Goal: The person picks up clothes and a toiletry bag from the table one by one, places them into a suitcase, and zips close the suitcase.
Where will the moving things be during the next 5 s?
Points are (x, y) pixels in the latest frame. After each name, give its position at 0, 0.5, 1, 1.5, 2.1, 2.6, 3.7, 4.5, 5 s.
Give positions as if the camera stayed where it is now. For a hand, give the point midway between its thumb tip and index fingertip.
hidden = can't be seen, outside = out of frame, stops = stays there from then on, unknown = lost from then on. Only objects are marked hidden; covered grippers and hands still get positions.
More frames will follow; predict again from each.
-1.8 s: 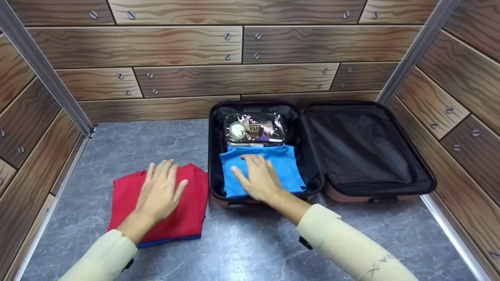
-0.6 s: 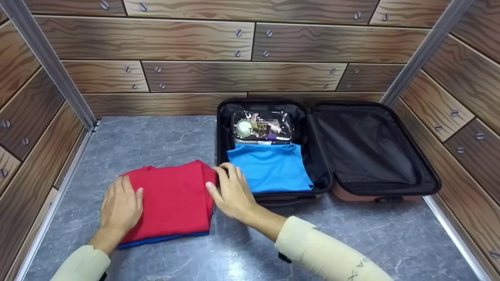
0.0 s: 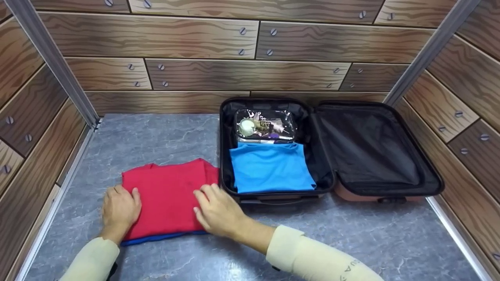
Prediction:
folded red T-shirt: (170, 198) (170, 198) (172, 199) (167, 199) (174, 198) (168, 198) (160, 189) (187, 175) (216, 170)
left hand: (139, 193) (139, 195) (151, 193) (143, 194) (160, 194) (142, 196) (130, 189) (153, 173) (181, 164)
right hand: (206, 200) (216, 205) (210, 195) (200, 200) (203, 195) (205, 193) (203, 179) (231, 164) (257, 158)

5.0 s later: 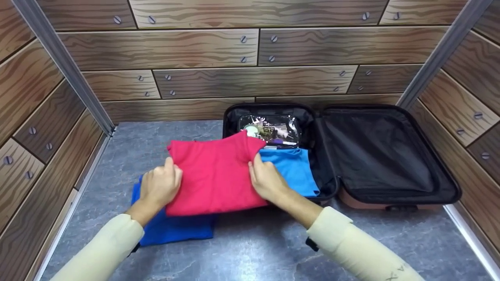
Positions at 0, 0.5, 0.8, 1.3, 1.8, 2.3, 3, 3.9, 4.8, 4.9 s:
folded red T-shirt: (216, 176) (225, 173) (230, 171) (242, 168) (259, 165) (273, 162) (279, 165) (278, 166) stops
left hand: (182, 170) (192, 167) (197, 165) (209, 163) (224, 158) (238, 154) (247, 158) (247, 159) (250, 167) (252, 168)
right hand: (257, 164) (266, 164) (272, 162) (284, 161) (300, 159) (314, 157) (319, 160) (319, 165) (313, 164) (311, 169)

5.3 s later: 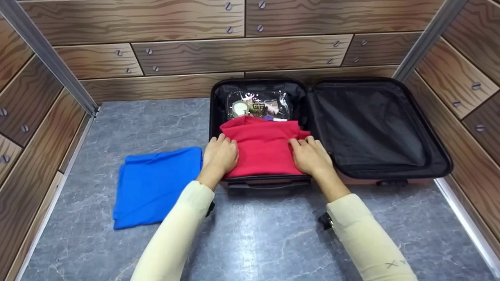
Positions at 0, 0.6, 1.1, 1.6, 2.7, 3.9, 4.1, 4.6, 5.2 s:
left hand: (242, 151) (239, 145) (202, 154) (170, 166) (146, 169) (142, 176) (142, 178) (140, 186) (145, 189)
right hand: (299, 151) (300, 147) (293, 136) (270, 138) (214, 157) (192, 181) (194, 184) (196, 185) (191, 193)

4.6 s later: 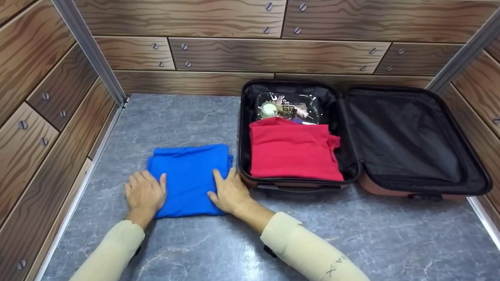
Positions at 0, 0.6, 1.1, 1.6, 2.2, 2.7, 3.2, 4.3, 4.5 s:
folded royal blue T-shirt: (190, 181) (190, 181) (191, 182) (192, 184) (188, 177) (191, 168) (194, 162) (222, 151) (230, 148)
left hand: (166, 179) (170, 182) (171, 182) (170, 182) (166, 175) (168, 169) (169, 162) (193, 149) (201, 146)
right hand: (221, 182) (216, 190) (217, 193) (217, 192) (216, 181) (220, 174) (225, 169) (253, 158) (261, 156)

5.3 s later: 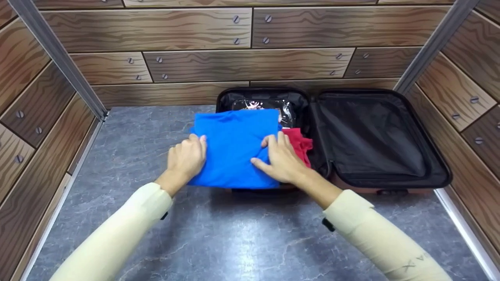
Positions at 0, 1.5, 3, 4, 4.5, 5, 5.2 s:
folded royal blue T-shirt: (236, 149) (267, 149) stops
left hand: (209, 147) (264, 149) (225, 151) stops
right hand: (265, 155) (287, 146) (283, 153) (443, 156) (451, 172) (444, 169) (452, 163)

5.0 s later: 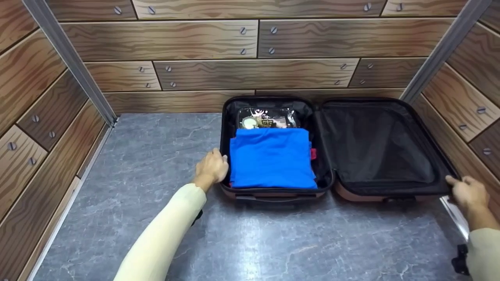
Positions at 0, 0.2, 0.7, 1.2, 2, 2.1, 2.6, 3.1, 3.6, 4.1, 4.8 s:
rose-gold suitcase with hinged lid: (387, 148) (391, 144) (402, 127) (391, 112) (369, 104) (365, 104) (337, 99) (317, 110) (294, 117) (285, 127) (282, 129)
right hand: (452, 180) (459, 174) (482, 135) (466, 111) (404, 110) (395, 110) (326, 123) (287, 135) (241, 158) (225, 187) (226, 197)

